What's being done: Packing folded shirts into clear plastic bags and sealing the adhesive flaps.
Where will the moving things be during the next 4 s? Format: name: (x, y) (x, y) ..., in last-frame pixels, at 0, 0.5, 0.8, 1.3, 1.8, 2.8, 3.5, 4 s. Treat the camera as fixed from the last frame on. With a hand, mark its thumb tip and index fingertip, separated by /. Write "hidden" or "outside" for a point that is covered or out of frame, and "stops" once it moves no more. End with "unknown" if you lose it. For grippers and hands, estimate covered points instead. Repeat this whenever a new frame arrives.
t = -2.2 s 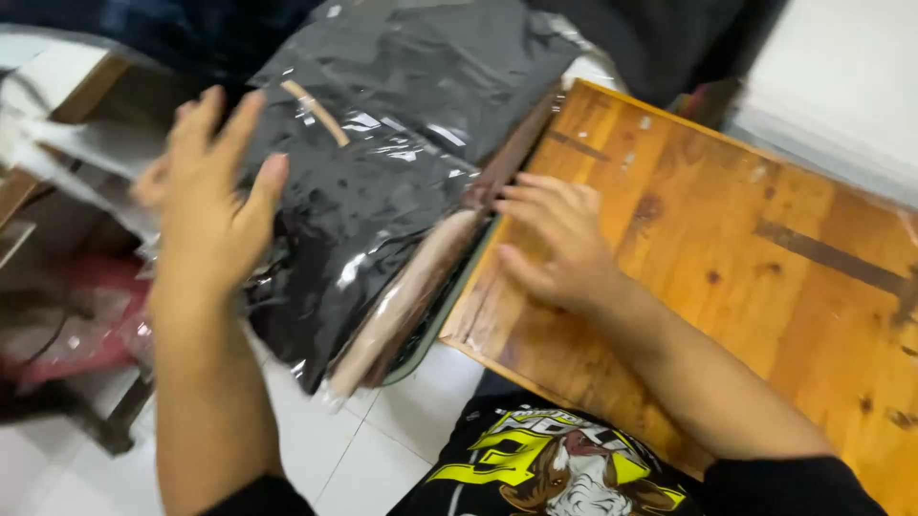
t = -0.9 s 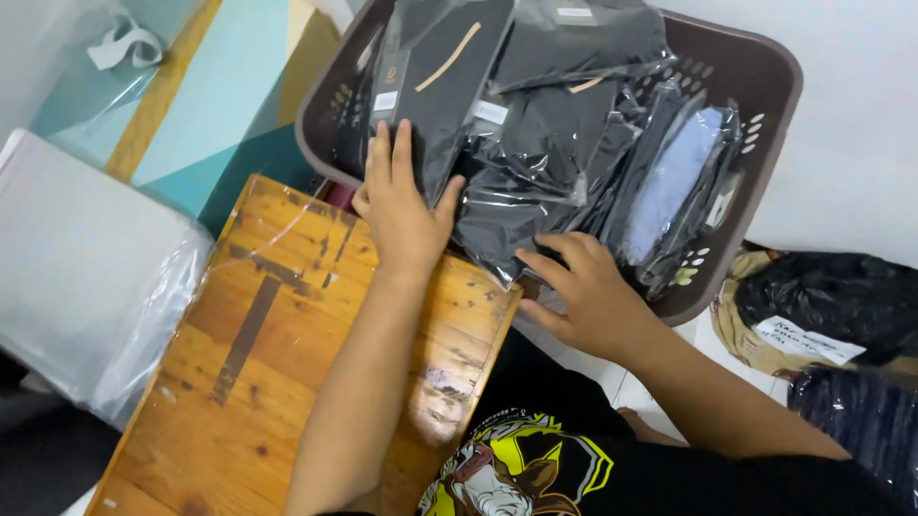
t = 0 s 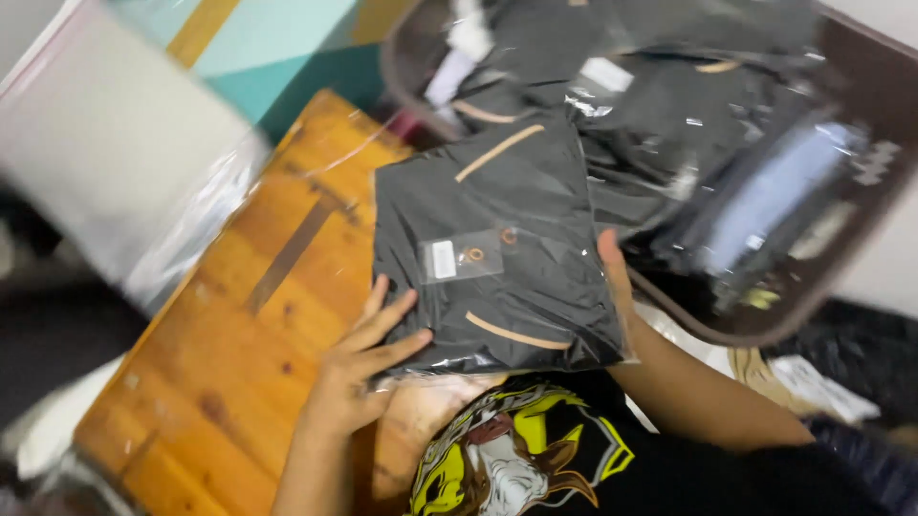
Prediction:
black polo shirt with tan collar trim: (491, 251) (364, 320) (350, 315) (330, 319) (329, 316) (326, 341) (283, 331) (259, 324)
clear plastic bag: (491, 251) (363, 320) (350, 315) (332, 317) (331, 314) (325, 342) (282, 327) (258, 321)
left hand: (409, 370)/(425, 336) (334, 442)/(317, 385) (319, 417)/(272, 381) (283, 332)/(252, 300) (262, 324)/(242, 306) (236, 356)/(250, 352) (171, 401)/(170, 387) (170, 398)/(167, 388)
right hand: (580, 239)/(531, 234) (417, 319)/(416, 300) (415, 303)/(408, 253) (399, 227)/(366, 230) (403, 200)/(384, 223) (360, 257)/(350, 270) (356, 274)/(356, 281) (363, 270)/(369, 274)

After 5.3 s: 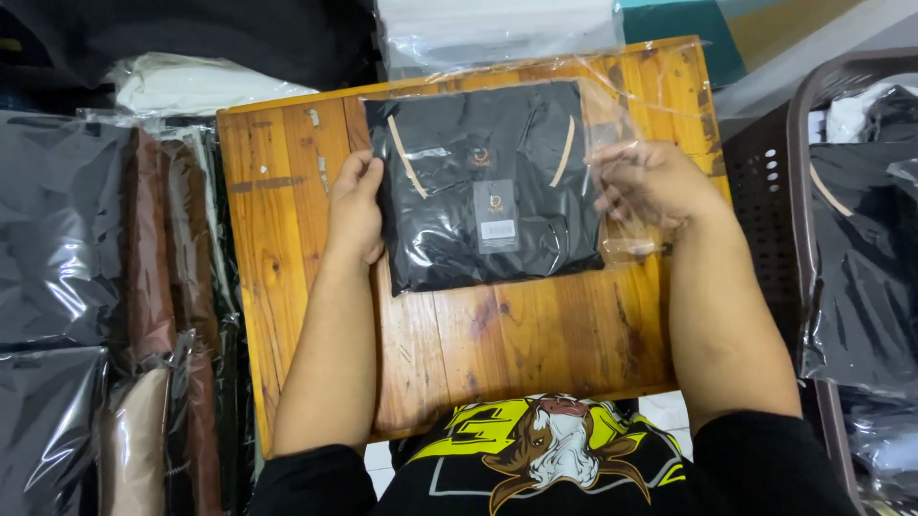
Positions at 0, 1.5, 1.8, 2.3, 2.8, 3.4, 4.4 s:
black polo shirt with tan collar trim: (488, 186) (512, 205) (521, 205) stops
clear plastic bag: (509, 186) (397, 219) (236, 227) (306, 299) (442, 289) (473, 288) (494, 296)
left hand: (375, 160)/(386, 156) (250, 201)/(256, 190) (14, 299)/(74, 301) (118, 409)/(109, 391) (355, 336)/(258, 216) (405, 319)/(337, 245) (392, 341)/(392, 333)
right hand: (602, 174)/(590, 163) (590, 191)/(612, 157) (599, 192)/(620, 154) (517, 311)/(577, 185) (553, 287)/(539, 279) (573, 303)/(580, 245) (592, 311)/(597, 292)

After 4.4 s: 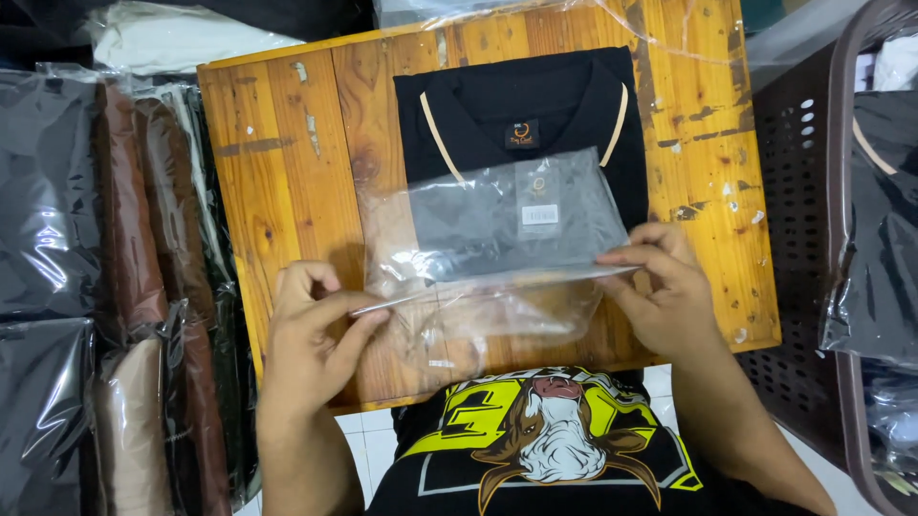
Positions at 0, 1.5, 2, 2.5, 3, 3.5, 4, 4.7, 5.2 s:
clear plastic bag: (491, 265) (490, 310) (441, 354) (323, 515) outside outside (55, 508) hidden hidden
left hand: (383, 312)/(383, 304) (404, 331)/(392, 277) (352, 379)/(336, 359) outside outside outside (74, 451)/(6, 477) (184, 445)/(162, 461) (321, 421)/(320, 432)
right hand: (596, 281)/(601, 261) (580, 293)/(571, 266) (535, 310)/(528, 283) (390, 424)/(386, 390) outside (328, 458)/(295, 446) (326, 457)/(298, 450) (292, 486)/(275, 479) (275, 437)/(263, 427)

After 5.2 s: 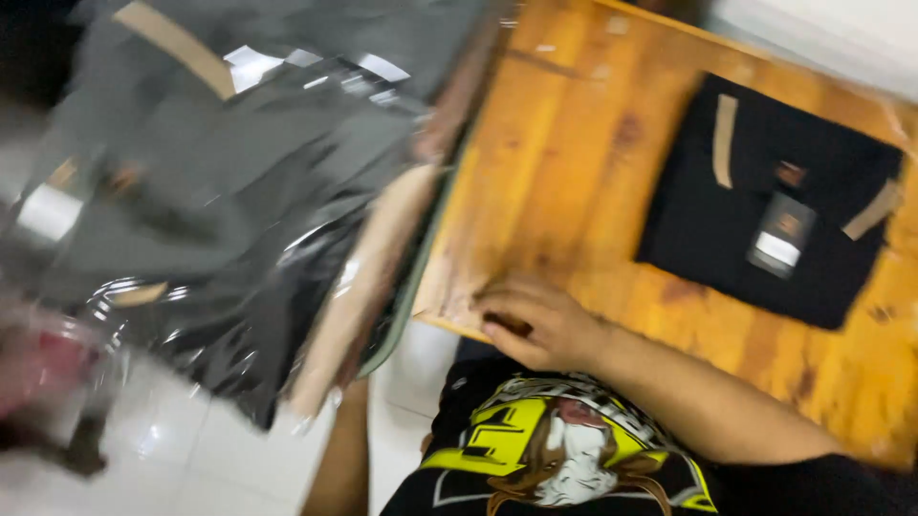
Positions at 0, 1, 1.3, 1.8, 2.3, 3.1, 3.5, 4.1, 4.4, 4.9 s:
black polo shirt with tan collar trim: (772, 201) (755, 209) stops
clear plastic bag: hidden outside outside outside outside outside outside outside outside (762, 195)
left hand: (386, 350)/(382, 360) (756, 146)/(718, 91) (690, 112)/(699, 103) (703, 111)/(710, 102) (706, 113)/(708, 106) (703, 114)/(719, 110) (705, 112)/(719, 109) (708, 113)/(720, 110) (704, 112)/(711, 99) (702, 106)/(656, 68)
right hand: (482, 328)/(471, 313) (821, 239)/(868, 211) (903, 152)/(915, 135) outside (833, 88)/(843, 51) (753, 60)/(749, 51) (758, 44)/(772, 35) (814, 69)/(815, 64) (846, 74)/(859, 67) (665, 330)/(663, 319)

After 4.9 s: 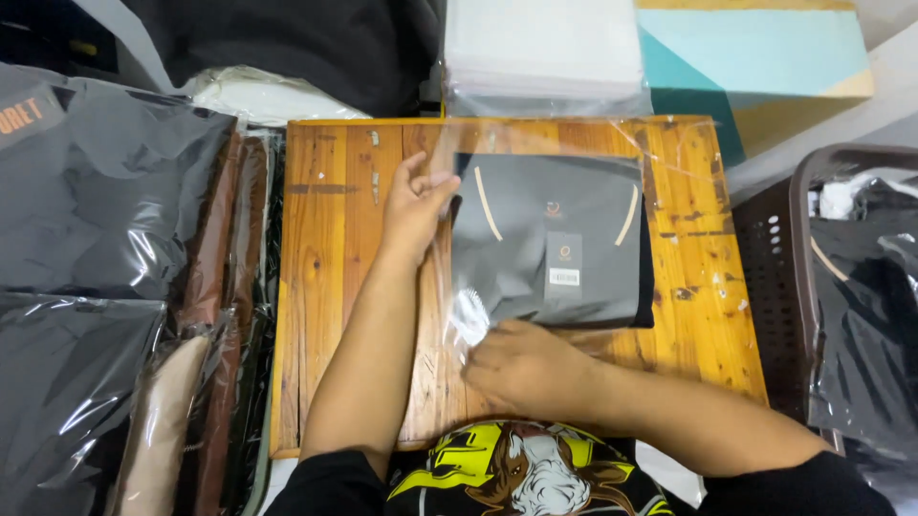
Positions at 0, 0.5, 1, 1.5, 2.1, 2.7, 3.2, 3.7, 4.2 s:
black polo shirt with tan collar trim: (551, 241) (551, 241) (551, 241) (551, 241) (551, 241) (551, 241) (551, 243) (563, 241) (572, 266)
clear plastic bag: (545, 229) (531, 282) (546, 278) (550, 209) (550, 130) (536, 123) (534, 115) stops
left hand: (457, 180)/(420, 157) (454, 198)/(414, 155) (453, 187)/(454, 177) (464, 141)/(472, 128) (415, 166)/(453, 151) (471, 194)/(455, 168) (488, 199)/(453, 157) (504, 207)/(461, 175) (525, 201)/(482, 163)
right hand: (470, 393)/(478, 377) (611, 230)/(646, 199) (640, 200)/(650, 185) (688, 146)/(677, 144) (671, 162)/(682, 146) (619, 207)/(647, 197) (607, 213)/(628, 205) (608, 195)/(650, 161) (483, 275)/(541, 226)

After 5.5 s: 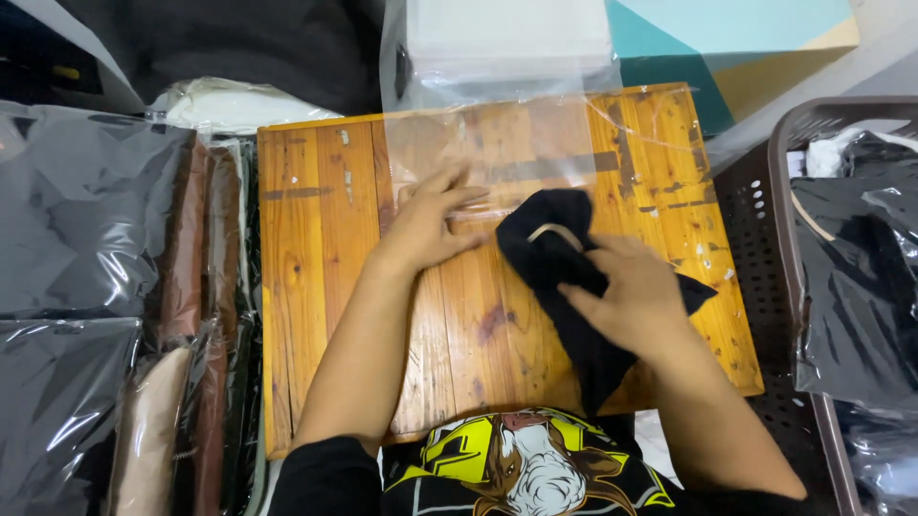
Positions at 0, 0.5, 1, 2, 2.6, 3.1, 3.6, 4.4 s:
black polo shirt with tan collar trim: (588, 287) (611, 246) (580, 255) (562, 269) (541, 265) (525, 265) (514, 260) (516, 256)
clear plastic bag: (495, 107) (483, 115) (459, 119) (474, 112) (481, 118) (479, 114) (475, 119) (483, 120)
left hand: (483, 242)/(488, 192) (484, 210)/(482, 212) (479, 213)/(490, 212) (472, 209)/(485, 169) (462, 180)/(469, 167) (476, 182)/(481, 172) (490, 200)/(501, 196) (490, 186)/(502, 175)
right hand: (568, 294)/(584, 265) (611, 244)/(629, 234) (578, 259)/(596, 237) (541, 263)/(558, 237) (517, 246)/(534, 219) (502, 240)/(520, 226) (502, 228)/(525, 225) (499, 225)/(500, 172)

